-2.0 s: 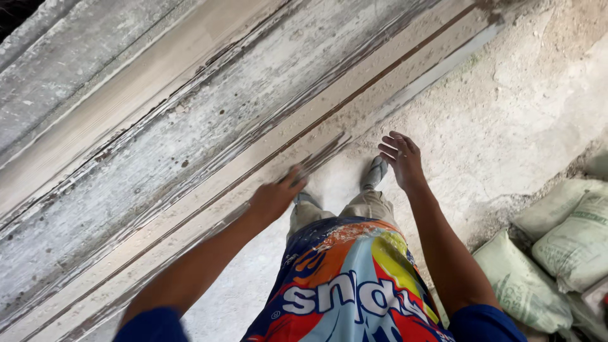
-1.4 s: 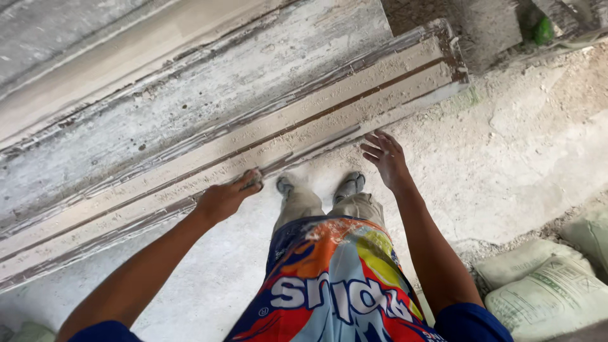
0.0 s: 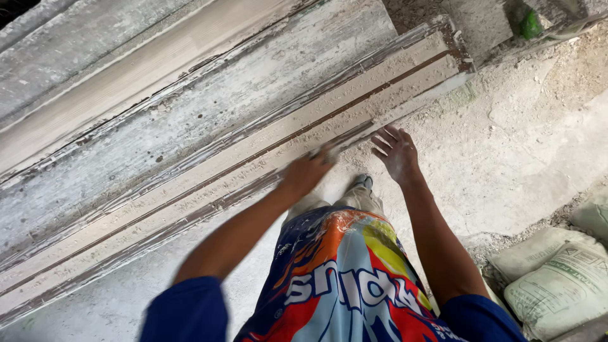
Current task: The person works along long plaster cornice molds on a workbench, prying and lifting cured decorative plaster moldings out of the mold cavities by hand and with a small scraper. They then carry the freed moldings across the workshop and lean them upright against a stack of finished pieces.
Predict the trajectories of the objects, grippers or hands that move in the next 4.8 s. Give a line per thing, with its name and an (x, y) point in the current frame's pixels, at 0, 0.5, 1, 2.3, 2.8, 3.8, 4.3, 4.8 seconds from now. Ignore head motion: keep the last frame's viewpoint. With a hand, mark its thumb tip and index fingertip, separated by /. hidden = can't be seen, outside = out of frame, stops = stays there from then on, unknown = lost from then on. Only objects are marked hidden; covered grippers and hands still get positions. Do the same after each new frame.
small metal scraper with purple handle: (330, 152) (308, 165) (329, 154) (399, 114) (417, 106) (393, 116) (386, 121) (414, 108)
left hand: (318, 168)/(334, 159) (299, 179)/(317, 169) (321, 166)/(337, 159) (384, 130)/(402, 121) (404, 125)/(413, 119) (372, 132)/(397, 125) (371, 137)/(398, 124) (416, 119)/(426, 106)
right hand: (403, 126)/(384, 122) (406, 147)/(405, 140) (418, 140)/(410, 138) (444, 110)/(432, 105) (455, 119)/(438, 113) (467, 103)/(437, 106) (480, 95)/(446, 95) (477, 72)/(449, 76)

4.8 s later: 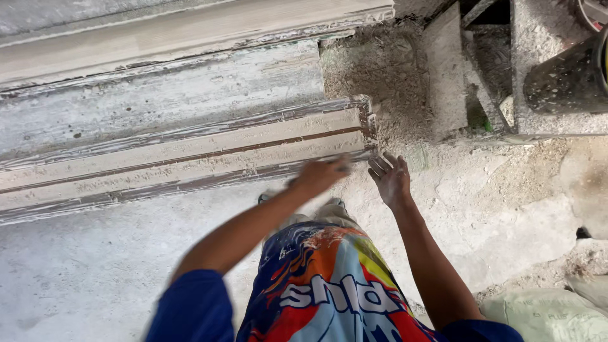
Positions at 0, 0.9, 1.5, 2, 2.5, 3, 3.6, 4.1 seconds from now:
small metal scraper with purple handle: (342, 165) (252, 208) (163, 240) (73, 287) outside outside outside outside
left hand: (340, 175)/(353, 167) (264, 209)/(254, 199) (184, 237)/(164, 228) (96, 283)/(102, 269) outside outside outside outside
right hand: (403, 153)/(383, 147) (329, 189)/(325, 187) (223, 222)/(229, 216) (99, 273)/(111, 274) outside/(5, 258) outside outside outside

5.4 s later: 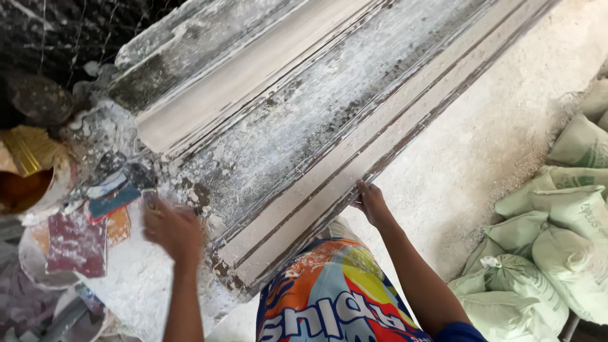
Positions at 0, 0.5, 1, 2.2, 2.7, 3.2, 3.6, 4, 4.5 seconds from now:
long gray cornice mold: (380, 133) (379, 120) (380, 110) (391, 98) (378, 139) (399, 128) (388, 119) (362, 110) (358, 123)
narrow decorative plaster strip: (387, 139) (384, 126) hidden (396, 104) (383, 144) (402, 134) hidden hidden hidden
narrow decorative plaster strip: (373, 127) (373, 114) hidden (387, 91) (376, 134) (399, 127) hidden hidden hidden
left hand: (174, 209)/(152, 198) (316, 204)/(309, 182) (293, 151)/(293, 143) (302, 211)/(305, 189) (260, 268)/(259, 250) (285, 258)/(281, 243) (304, 198)/(296, 209) (281, 156)/(268, 160) (291, 130)/(289, 120)
right hand: (357, 178)/(353, 187) (359, 155)/(359, 171) (329, 117)/(332, 135) (447, 68)/(434, 69) (402, 136)/(400, 141) (433, 103)/(422, 108) (359, 126)/(366, 123) (302, 106)/(325, 117) (371, 58)/(365, 63)

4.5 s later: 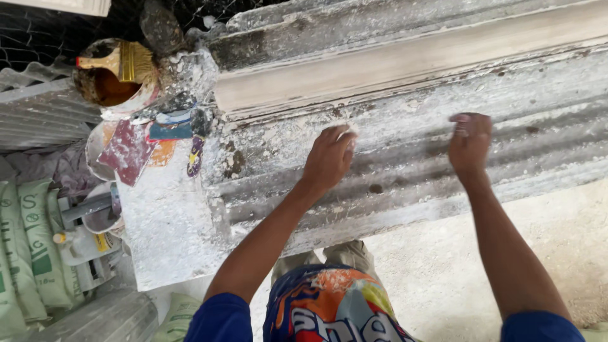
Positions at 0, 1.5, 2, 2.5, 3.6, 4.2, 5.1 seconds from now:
long gray cornice mold: (418, 173) (402, 188) (390, 195) (389, 194) (385, 195) (384, 194) (395, 194)
left hand: (348, 149)/(351, 139) (245, 174)/(238, 172) (250, 181)/(243, 184) (251, 187)/(246, 189) (248, 192)/(244, 188) (249, 192)/(250, 194) (234, 212)/(253, 214)
right hand: (462, 118)/(453, 120) (266, 229)/(260, 231) (267, 231)/(263, 232) (267, 235)/(263, 238) (267, 236)/(265, 241) (268, 234)/(266, 246) (264, 242)/(264, 241)

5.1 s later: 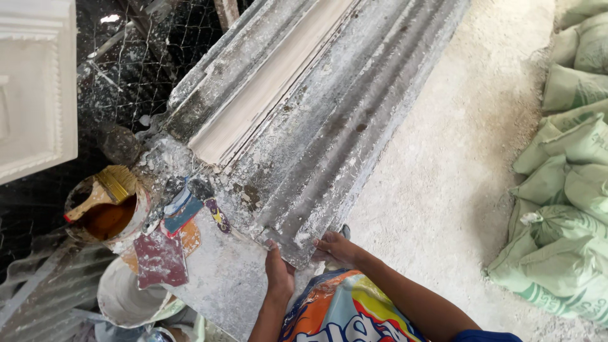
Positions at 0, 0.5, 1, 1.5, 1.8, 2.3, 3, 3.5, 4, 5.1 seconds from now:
long gray cornice mold: (361, 128) (376, 104) (356, 108) (341, 114) (360, 96) (386, 65) (371, 29) (336, 5) (319, 4) (333, 13)
left hand: (270, 242)/(283, 235) (254, 273)/(262, 261) (254, 303)/(254, 282) (345, 139)/(344, 139) (337, 141)/(334, 141) (344, 160)/(323, 165) (315, 144)/(295, 153) (274, 107)/(267, 123) (247, 85)/(245, 96) (279, 107)/(258, 104)
right hand: (311, 239)/(310, 242) (406, 115)/(380, 122) (395, 74)/(378, 77) (373, 84)/(361, 90) (388, 76)/(367, 88) outside outside outside outside outside

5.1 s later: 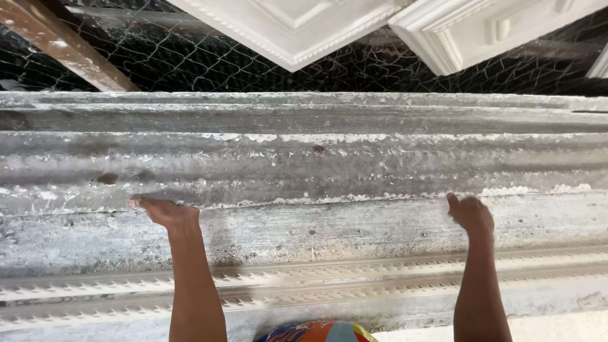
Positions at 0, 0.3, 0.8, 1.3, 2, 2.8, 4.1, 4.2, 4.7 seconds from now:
long gray cornice mold: (313, 169) (297, 167) (305, 174) (309, 204) (314, 213) (324, 120) (389, 121) (396, 123) (347, 122)
left hand: (127, 197)/(141, 170) (129, 206)/(145, 198) (130, 202)/(149, 187) (208, 213)/(170, 207) (259, 215)/(253, 220) (267, 108)/(258, 111) (268, 120)/(255, 78) (273, 122)/(261, 85) (279, 291)/(284, 268)
right hand: (451, 192)/(444, 198) (362, 134)/(372, 124) (365, 157)/(382, 153) (359, 196)/(377, 190) (429, 202)/(444, 189) (436, 114)/(451, 106) (363, 212)/(374, 195) (363, 233)/(371, 217) (328, 305)/(334, 288)

